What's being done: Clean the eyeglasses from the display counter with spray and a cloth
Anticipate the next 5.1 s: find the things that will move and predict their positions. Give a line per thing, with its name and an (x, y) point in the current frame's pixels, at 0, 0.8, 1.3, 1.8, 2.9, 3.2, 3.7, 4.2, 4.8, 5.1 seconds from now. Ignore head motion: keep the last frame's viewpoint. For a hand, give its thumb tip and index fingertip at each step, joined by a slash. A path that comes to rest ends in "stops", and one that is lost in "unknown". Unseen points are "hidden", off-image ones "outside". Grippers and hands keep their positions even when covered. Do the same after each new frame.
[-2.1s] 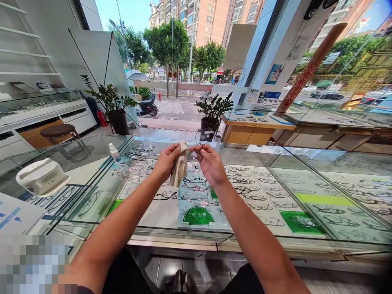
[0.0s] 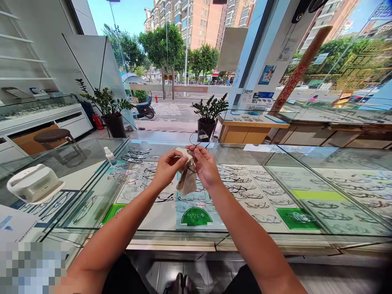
thin round-framed eyeglasses: (195, 149) (193, 149) (191, 151) (192, 151) (190, 150) (191, 151) (191, 151) (189, 152) (182, 153) (180, 153)
beige cleaning cloth: (187, 172) (187, 171) (187, 172) (184, 174) (184, 170) (186, 172) (187, 172) (183, 175) (177, 165) (175, 163)
left hand: (189, 157)/(183, 161) (191, 163)/(190, 169) (192, 165)/(191, 166) (186, 156)/(193, 157) (192, 161)/(189, 162) (192, 161)/(191, 164) (190, 159)/(191, 155) (190, 159)/(189, 157) (173, 145)/(178, 151) (165, 141)/(176, 150)
right hand: (195, 149)/(192, 149) (194, 153)/(192, 155) (192, 154)/(191, 156) (192, 153)/(190, 156) (190, 155)/(187, 157) (192, 152)/(189, 155) (191, 152)/(192, 154) (189, 154)/(188, 156) (185, 157)/(186, 163) (184, 158)/(185, 162)

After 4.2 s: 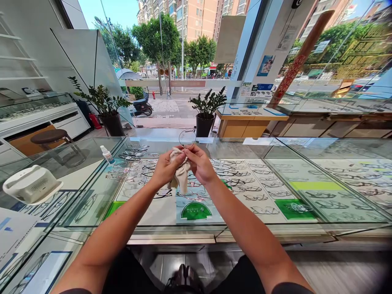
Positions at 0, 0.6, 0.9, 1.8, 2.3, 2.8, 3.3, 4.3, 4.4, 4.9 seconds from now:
thin round-framed eyeglasses: (186, 147) (178, 149) (176, 149) (176, 151) (180, 154) (179, 155) (177, 157) (182, 151) stops
beige cleaning cloth: (180, 171) (172, 161) (169, 160) (169, 164) (170, 165) (170, 165) (169, 166) (108, 176) (102, 180) (91, 187)
left hand: (186, 154)/(186, 152) (168, 140)/(175, 147) (161, 137)/(172, 146) (183, 153)/(177, 151) (178, 152)/(177, 150) (175, 146)/(176, 152) (173, 143)/(173, 151) (101, 157)/(101, 166) (96, 164)/(95, 172) (75, 169)/(67, 177)
right hand: (185, 150)/(185, 152) (181, 153)/(182, 158) (180, 153)/(181, 158) (178, 159)/(174, 158) (181, 157)/(182, 160) (181, 158)/(181, 159) (176, 160)/(176, 161) (186, 151)/(186, 151) stops

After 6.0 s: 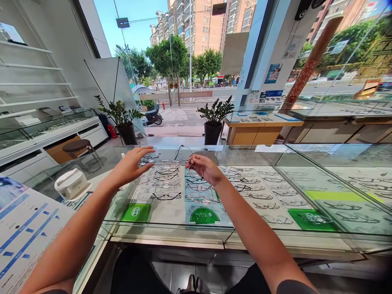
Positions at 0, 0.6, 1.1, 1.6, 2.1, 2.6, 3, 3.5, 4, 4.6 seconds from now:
thin round-framed eyeglasses: (187, 159) (194, 146) (192, 143) (189, 134) (185, 118) stops
left hand: (151, 166)/(153, 153) (190, 157)/(188, 131) (182, 155)/(184, 132) (182, 144)/(177, 123) (177, 128)/(168, 109) (178, 127)/(165, 111) (178, 125)/(163, 112) (179, 126)/(161, 112) (178, 125)/(166, 111) (177, 124)/(166, 111)
right hand: (192, 160)/(192, 164) (196, 144)/(198, 149) (194, 140)/(198, 147) (195, 134)/(194, 132) (196, 129)/(204, 111) (199, 127)/(206, 109) (199, 127)/(205, 111) (196, 127)/(202, 113) (197, 125)/(204, 112) (201, 125)/(203, 112)

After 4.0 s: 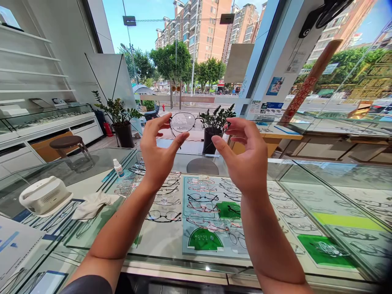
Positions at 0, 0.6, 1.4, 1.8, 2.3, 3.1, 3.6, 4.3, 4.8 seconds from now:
thin round-framed eyeglasses: (199, 123) (198, 122) (197, 124) (197, 124) (197, 125) (198, 124) (198, 125) (194, 121) (190, 124)
left hand: (187, 133)/(173, 115) (186, 133)/(174, 115) (188, 134)/(171, 115) (189, 134)/(171, 117) (188, 133)/(173, 117) (186, 134)/(174, 117) (187, 134)/(173, 119) (184, 134)/(168, 112) (182, 134)/(162, 115)
right hand: (214, 137)/(224, 120) (219, 137)/(223, 120) (215, 137)/(218, 120) (214, 138)/(219, 120) (216, 137)/(221, 121) (215, 137)/(224, 119) (216, 137)/(222, 121) (211, 137)/(221, 114) (212, 136)/(218, 113)

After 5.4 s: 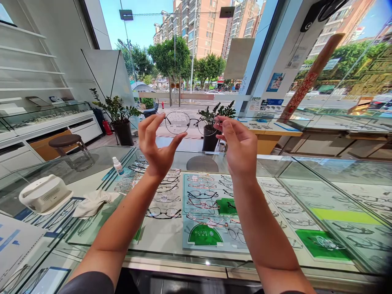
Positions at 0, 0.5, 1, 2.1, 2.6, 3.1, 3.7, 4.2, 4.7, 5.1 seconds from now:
left hand: (186, 136)/(163, 116) (186, 135)/(165, 114) (185, 132)/(167, 112) (185, 132)/(172, 114) (186, 134)/(166, 115) (187, 135)/(170, 114) (186, 133)/(167, 114) (184, 132)/(167, 112) (182, 132)/(169, 112) (187, 135)/(172, 110)
right hand: (223, 120)/(216, 118) (221, 121)/(215, 120) (224, 122)/(220, 119) (224, 123)/(223, 125) (226, 121)/(222, 119) (227, 121)/(221, 119) (224, 121)/(219, 121) (221, 121)/(215, 124) (221, 121)/(215, 125) (218, 125)/(215, 121)

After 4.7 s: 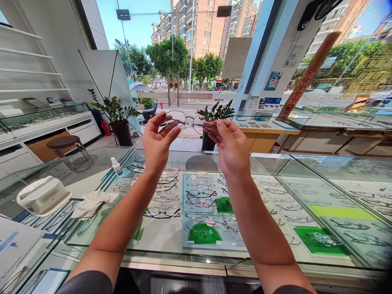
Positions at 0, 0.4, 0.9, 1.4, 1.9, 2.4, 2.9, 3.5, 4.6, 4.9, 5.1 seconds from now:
thin round-framed eyeglasses: (189, 123) (190, 124) (198, 139) (198, 127) (190, 130) (162, 150) (129, 195) (117, 208) (93, 211) hidden hidden
left hand: (179, 132)/(166, 112) (184, 135)/(169, 110) (191, 147)/(185, 117) (191, 134)/(190, 136) (194, 134)/(191, 136) (158, 155)/(155, 158) (132, 196)/(135, 198) (118, 205)/(121, 207) (97, 203)/(96, 200) (97, 196)/(103, 192) (108, 191)/(122, 186)
right hand: (218, 120)/(212, 124) (214, 124)/(211, 120) (199, 140)/(199, 141) (203, 132)/(201, 133) (196, 139)/(189, 136) (204, 145)/(195, 141) (195, 167)/(189, 170) (195, 183)/(193, 184) (192, 186)/(190, 188) stops

